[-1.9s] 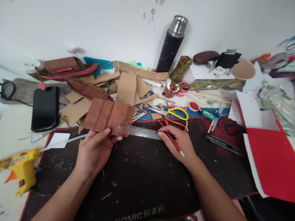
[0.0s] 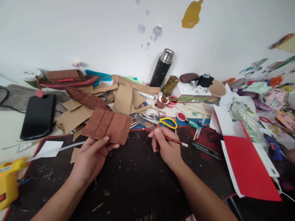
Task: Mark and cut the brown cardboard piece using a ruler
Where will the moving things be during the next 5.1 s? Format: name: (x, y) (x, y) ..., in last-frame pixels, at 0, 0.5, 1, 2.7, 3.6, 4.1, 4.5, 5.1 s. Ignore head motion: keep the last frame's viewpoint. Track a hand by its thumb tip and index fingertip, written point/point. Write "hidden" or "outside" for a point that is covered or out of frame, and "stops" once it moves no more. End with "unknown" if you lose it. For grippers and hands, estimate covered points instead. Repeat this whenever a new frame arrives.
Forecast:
brown creased cardboard piece: (107, 126) (111, 128) (114, 130) (112, 130) (112, 129) (114, 130) (116, 131) (116, 131)
red pencil: (167, 138) (152, 136) (151, 137) (151, 137) (161, 135) (167, 135) (166, 135) (171, 143)
left hand: (112, 135)/(104, 131) (117, 137)/(114, 136) (120, 139)/(117, 142) (117, 139)/(119, 142) (117, 138)/(115, 139) (115, 138)/(113, 132) (115, 139)/(113, 126) (115, 140)/(113, 131)
right hand: (154, 128)/(148, 138) (145, 126)/(136, 132) (144, 128)/(135, 137) (144, 128)/(137, 136) (154, 125)/(145, 132) (159, 130)/(158, 127) (159, 132)/(159, 129) (160, 135)/(162, 136)

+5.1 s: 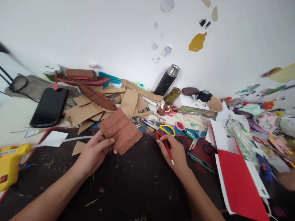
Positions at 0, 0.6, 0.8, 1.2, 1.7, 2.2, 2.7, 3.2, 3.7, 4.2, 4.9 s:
brown creased cardboard piece: (120, 130) (117, 129) (115, 130) (111, 129) stops
clear plastic ruler: (157, 131) (152, 135) (142, 152) (139, 149) (138, 146) stops
red pencil: (168, 149) (174, 146) (165, 149) (162, 145) (162, 142) (161, 144) (162, 143) (161, 143) stops
left hand: (118, 138)/(117, 129) (110, 132)/(112, 125) (109, 130)/(110, 125) (106, 129)/(105, 124) stops
right hand: (159, 140)/(160, 142) (161, 138)/(162, 143) (151, 146)/(153, 151) (148, 142)/(150, 146) (149, 138)/(149, 142) (147, 140)/(146, 143) (149, 137)/(147, 140) stops

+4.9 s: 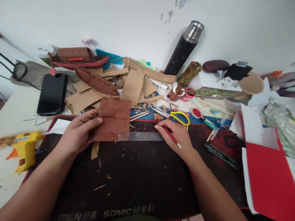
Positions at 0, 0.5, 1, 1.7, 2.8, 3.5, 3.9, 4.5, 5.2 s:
clear plastic ruler: (144, 136) (144, 137) (143, 137) (144, 137) (145, 146) stops
red pencil: (170, 134) (169, 134) (169, 135) (170, 135) (149, 139) stops
left hand: (107, 120)/(108, 112) (107, 120)/(107, 111) (106, 120)/(107, 111) (107, 120)/(108, 111) (113, 121)/(114, 117) stops
right hand: (156, 126)/(156, 129) (156, 125)/(156, 128) (156, 126)/(156, 128) (157, 128)/(156, 131) (137, 130)/(133, 139) (135, 130)/(132, 140) (135, 131)/(132, 141) (134, 132)/(131, 142) (135, 131)/(131, 139)

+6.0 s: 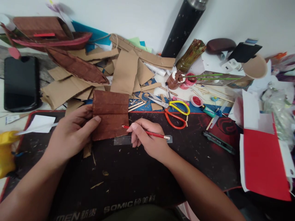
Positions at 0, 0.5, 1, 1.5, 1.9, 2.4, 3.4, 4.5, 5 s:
red pencil: (146, 132) (146, 132) (146, 133) (146, 134) (146, 135) (145, 135) (151, 134) (152, 143) (152, 146)
right hand: (131, 123)/(127, 133) (130, 123)/(127, 133) (130, 124)/(128, 135) (130, 125)/(128, 136) (129, 127)/(127, 137) (129, 127)/(127, 138) (136, 125)/(131, 134) (144, 143)/(146, 138) (145, 147)/(146, 142)

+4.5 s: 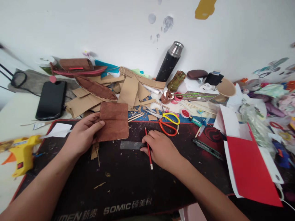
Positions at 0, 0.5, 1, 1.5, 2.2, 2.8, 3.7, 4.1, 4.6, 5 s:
clear plastic ruler: (143, 146) (143, 150) (142, 156) (140, 147) (141, 134) (141, 135) stops
red pencil: (149, 149) (149, 151) (150, 158) (155, 147) (154, 134) (157, 137) (155, 138) stops
right hand: (142, 149)/(144, 144) (143, 153)/(144, 148) (144, 157)/(144, 154) (141, 148)/(141, 147) (142, 132)/(140, 134) (143, 134)/(141, 136) (141, 135)/(141, 137) stops

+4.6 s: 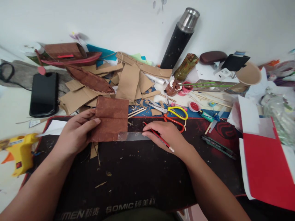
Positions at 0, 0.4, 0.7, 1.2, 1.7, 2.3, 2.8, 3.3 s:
clear plastic ruler: (142, 136) (143, 136) (143, 136) (143, 136) (143, 136) (144, 141) (143, 147) (138, 148)
red pencil: (159, 137) (158, 137) (158, 137) (158, 137) (158, 137) (160, 143) (158, 149) (161, 146)
right hand: (143, 133)/(142, 134) (142, 133)/(142, 132) (142, 133)/(143, 132) (142, 133)/(142, 132) (142, 133)/(142, 132) (143, 137)/(143, 138) (141, 144)/(144, 145) (143, 138)/(141, 138)

